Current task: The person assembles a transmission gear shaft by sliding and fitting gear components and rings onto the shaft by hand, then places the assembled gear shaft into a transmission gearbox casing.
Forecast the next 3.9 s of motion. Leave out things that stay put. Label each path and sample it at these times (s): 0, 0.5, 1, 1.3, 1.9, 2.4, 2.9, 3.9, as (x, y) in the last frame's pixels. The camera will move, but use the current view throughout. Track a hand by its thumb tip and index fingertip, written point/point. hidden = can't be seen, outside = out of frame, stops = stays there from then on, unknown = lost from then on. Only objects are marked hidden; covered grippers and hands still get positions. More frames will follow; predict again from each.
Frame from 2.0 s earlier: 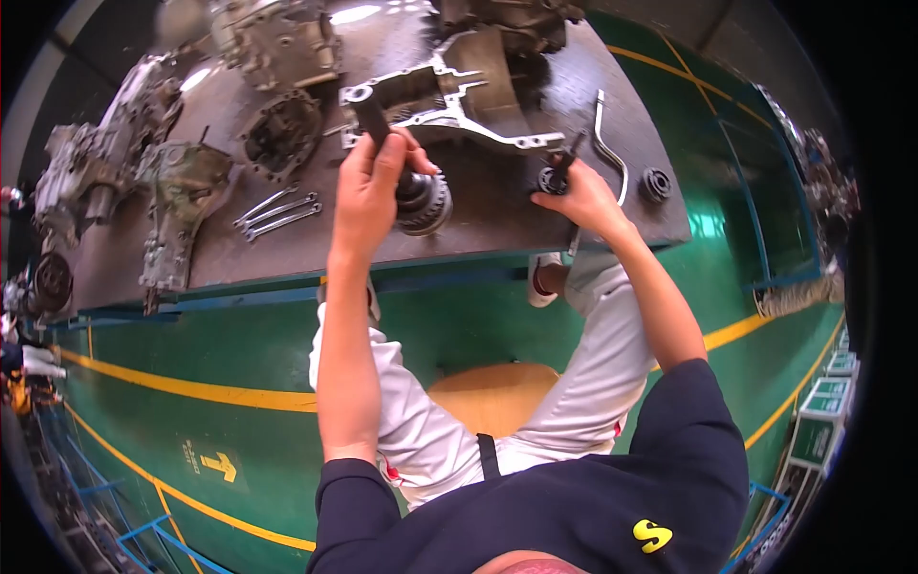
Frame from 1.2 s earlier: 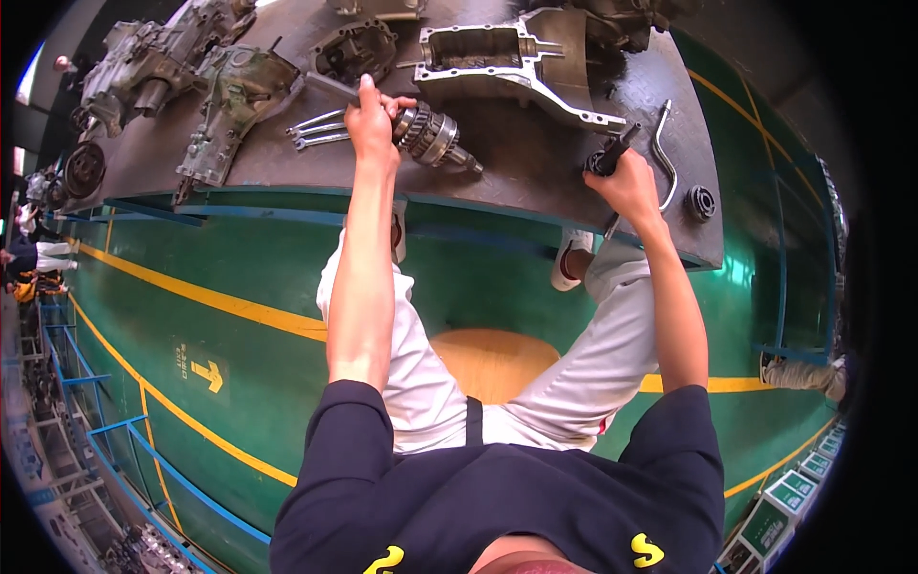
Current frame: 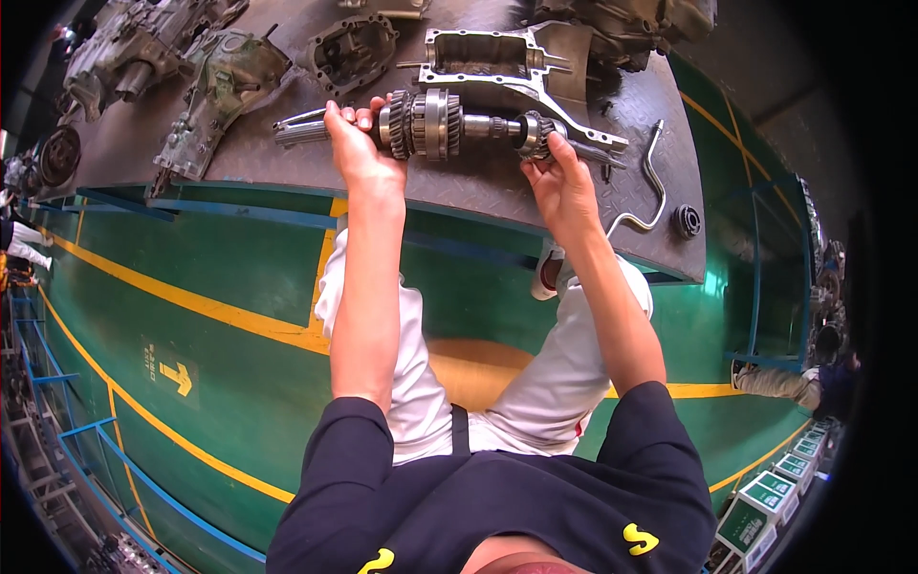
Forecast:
long main shaft with gear cluster: (430, 125) (447, 136) (457, 137) (458, 139) (416, 130) (371, 127) (393, 135) (415, 150)
short input shaft with gear and bearing: (554, 141) (552, 144) (559, 150) (561, 152) (564, 153) (579, 169) stops
small helical gear with toothed ring: (687, 221) (687, 221) (687, 221) (687, 221) (687, 221) (687, 221) (681, 223) (637, 176)
left hand: (328, 103)/(350, 120) (342, 103)/(368, 128) (351, 104)/(374, 125) (354, 104)/(376, 123) (325, 96)/(339, 125) (289, 101)/(291, 134) (321, 94)/(314, 128) (330, 104)/(332, 137)
right hand: (554, 137)/(544, 131) (544, 147)/(538, 127) (543, 164)/(545, 122) (543, 156)/(544, 127) (531, 139)/(522, 137) (547, 195)/(566, 188) (668, 224)/(688, 199) (669, 164)/(632, 139)

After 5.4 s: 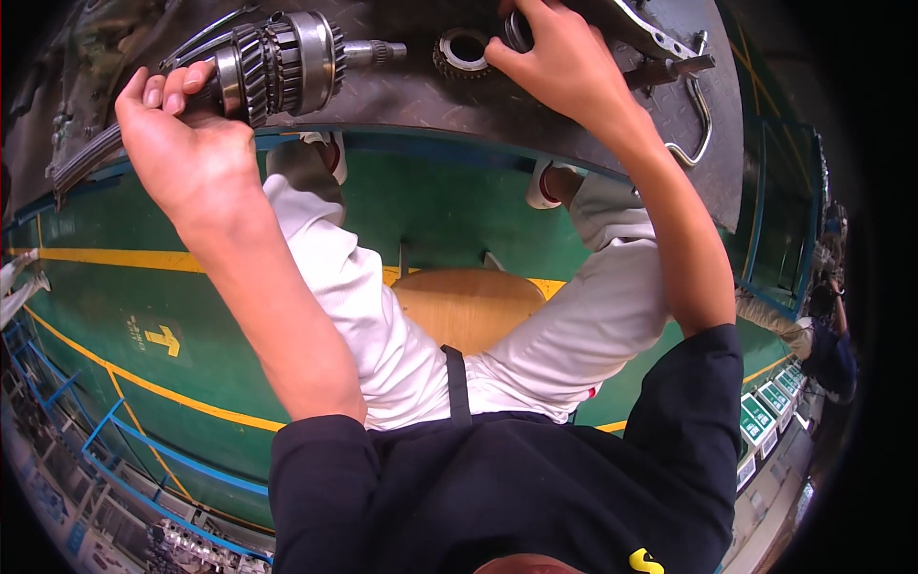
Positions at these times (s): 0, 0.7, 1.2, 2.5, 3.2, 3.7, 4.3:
long main shaft with gear cluster: (290, 65) (279, 70) (252, 55) (344, 15) (245, 59) (266, 58) (272, 49)
small helical gear with toothed ring: (463, 55) (463, 55) hidden outside outside (340, 3) (344, 0)
splined synchronizer hub: (519, 32) (512, 62) hidden hidden (520, 68) (521, 48) (521, 48)
dark synchronizer sleeve ring: (514, 32) (510, 61) hidden hidden (516, 65) (518, 41) (517, 1)
left hand: (147, 69)/(151, 107) (142, 87)/(144, 125) (141, 120)/(151, 138) (195, 79)/(225, 116) (138, 146)/(164, 175) stops
right hand: (500, 36)/(521, 12) (503, 81)/(492, 14) (420, 54)/(442, 37) outside (523, 93)/(503, 32) (508, 68)/(514, 12) (490, 24)/outside

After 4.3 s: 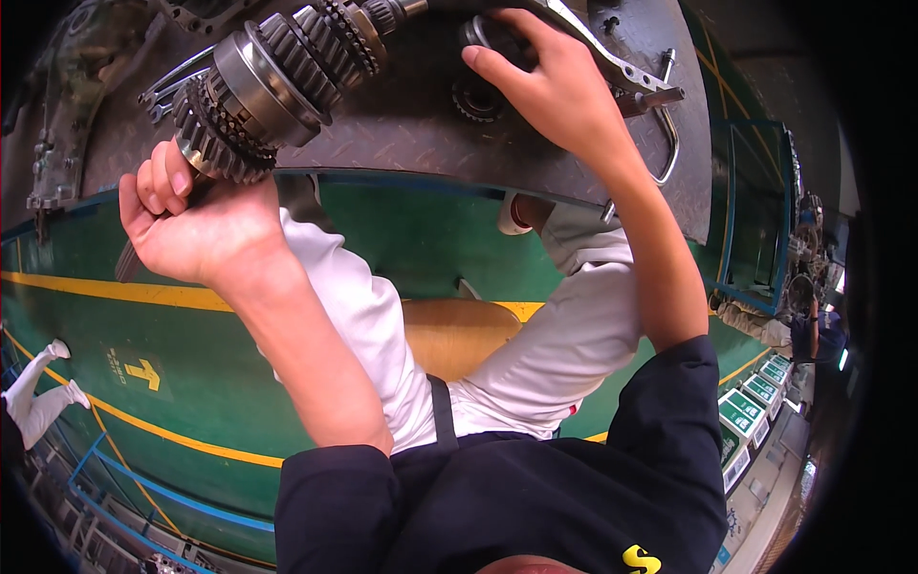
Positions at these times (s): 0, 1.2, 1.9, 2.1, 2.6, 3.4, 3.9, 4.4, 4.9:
long main shaft with gear cluster: (262, 90) (183, 161) (207, 165) (213, 158) (243, 145) (254, 143) (225, 150) (247, 138) (279, 130)
small helical gear with toothed ring: (334, 43) (230, 103) (270, 106) (282, 101) (317, 93) (331, 95) (292, 96) (320, 91) (374, 86)
splined synchronizer hub: (479, 96) (534, 46) (524, 25) (503, 11) outside (402, 53) (346, 65) (378, 48) (452, 46)
dark synchronizer sleeve ring: (498, 43) (426, 56) stops
left hand: (132, 183)/(153, 213) (100, 216)/(120, 149) (111, 233)/(145, 259) (103, 238)/(143, 261) (108, 231)/(150, 254) (108, 239)/(150, 258) (107, 251)/(143, 263) (108, 246)/(148, 262) (117, 238)/(160, 254)
right hand: (471, 66)/(493, 20) (575, 22)/(500, 29) (602, 9)/outside (594, 7)/outside (513, 85)/outside (427, 142)/outside (435, 126)/(420, 21) (409, 121)/outside (472, 118)/outside

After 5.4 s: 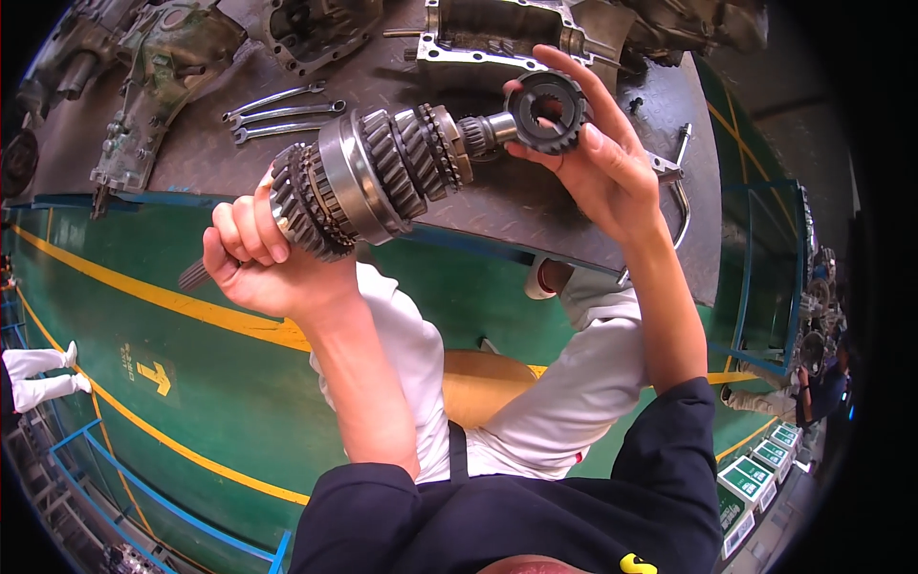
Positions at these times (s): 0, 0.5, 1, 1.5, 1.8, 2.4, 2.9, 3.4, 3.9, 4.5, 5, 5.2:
long main shaft with gear cluster: (351, 179) (346, 178) (353, 181) (384, 193) (384, 193) (411, 183) (342, 190) (356, 183) (314, 187) (343, 188) (364, 189) (369, 193)
small helical gear with toothed ring: (427, 151) (418, 151) (426, 154) (469, 174) (475, 173) (483, 172) (480, 169) (506, 163) (571, 143) (582, 147) (577, 157) (561, 159)
splined synchronizer hub: (546, 112) (559, 88) (533, 144) (524, 166) (523, 165) (526, 169) (516, 169) (539, 162) hidden hidden hidden (593, 149)
left hand: (207, 235)/(237, 259) (208, 231)/(234, 256) (208, 226)/(238, 257) (216, 226)/(250, 257) (210, 227)/(246, 256) (232, 216)/(261, 248) (214, 218)/(236, 251) (219, 214)/(244, 245) (194, 236)/(219, 263) (202, 232)/(231, 259) (214, 227)/(241, 257) (212, 225)/(243, 258)
right hand: (599, 124)/(529, 55) (605, 69)/(542, 81) (530, 194)/(527, 84) (525, 240)/(512, 99) (519, 241)/(511, 102) (477, 225)/(467, 128) (481, 216)/(474, 124) (499, 209)/(503, 122) (626, 138)/(565, 92) (641, 180)/(580, 91) (628, 194)/(573, 93) (596, 198)/(555, 102)

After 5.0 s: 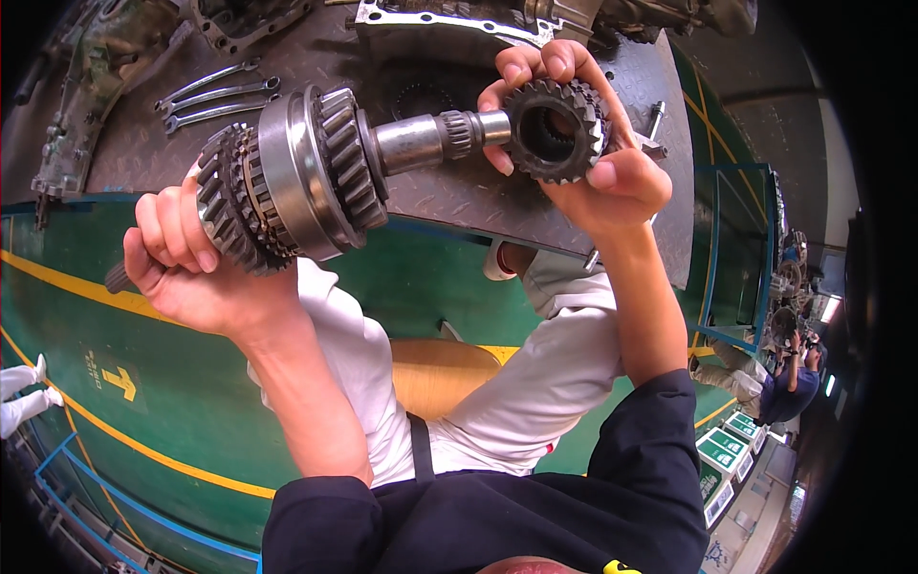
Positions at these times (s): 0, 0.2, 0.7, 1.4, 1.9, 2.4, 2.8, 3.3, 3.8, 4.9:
long main shaft with gear cluster: (294, 175) (300, 179) (333, 175) (326, 164) (319, 157) (338, 162) (329, 172) (319, 174) hidden (339, 161)
small helical gear with toothed ring: (552, 131) (532, 133) (473, 151) (427, 134) (408, 119) (429, 130) (418, 140) (411, 144) hidden (426, 132)
splined synchronizer hub: hidden (572, 122) (526, 147) (512, 124) (478, 88) (487, 111) (479, 124) (472, 131) (477, 129) (511, 106)
left hand: (127, 237)/(162, 266) (125, 235)/(164, 266) (147, 226)/(179, 255) (166, 217)/(203, 245) (165, 218)/(205, 243) (164, 226)/(203, 251) (144, 241)/(186, 264) (145, 236)/(183, 260) unknown
right hand: (614, 178)/(548, 56) (576, 182)/(526, 65) (490, 207)/(472, 92) (444, 236)/(483, 34) (501, 173)/(491, 8) (512, 192)/(493, 31) (493, 219)/(480, 44) (477, 222)/(476, 59) (481, 212)/(477, 54) (562, 120)/(495, 37)

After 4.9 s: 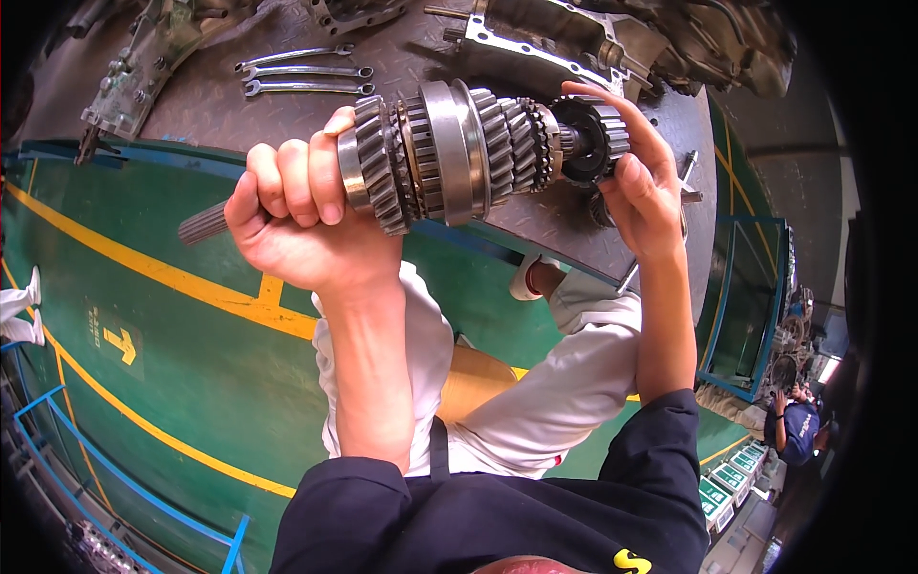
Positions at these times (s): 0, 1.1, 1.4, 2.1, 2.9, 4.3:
long main shaft with gear cluster: (448, 154) (455, 155) (447, 158) (430, 165) (428, 129) (446, 177)
small helical gear with toothed ring: (526, 145) (527, 149) (522, 152) (512, 158) (502, 113) (543, 206)
splined synchronizer hub: (591, 138) (568, 145) (560, 146) (556, 156) (544, 107) (591, 216)
right hand: (633, 156)/(581, 79) (580, 160)/(553, 100) (562, 176)/(547, 98) (521, 212)/(512, 104) (510, 169)/(518, 64) (658, 332)/(491, 97)

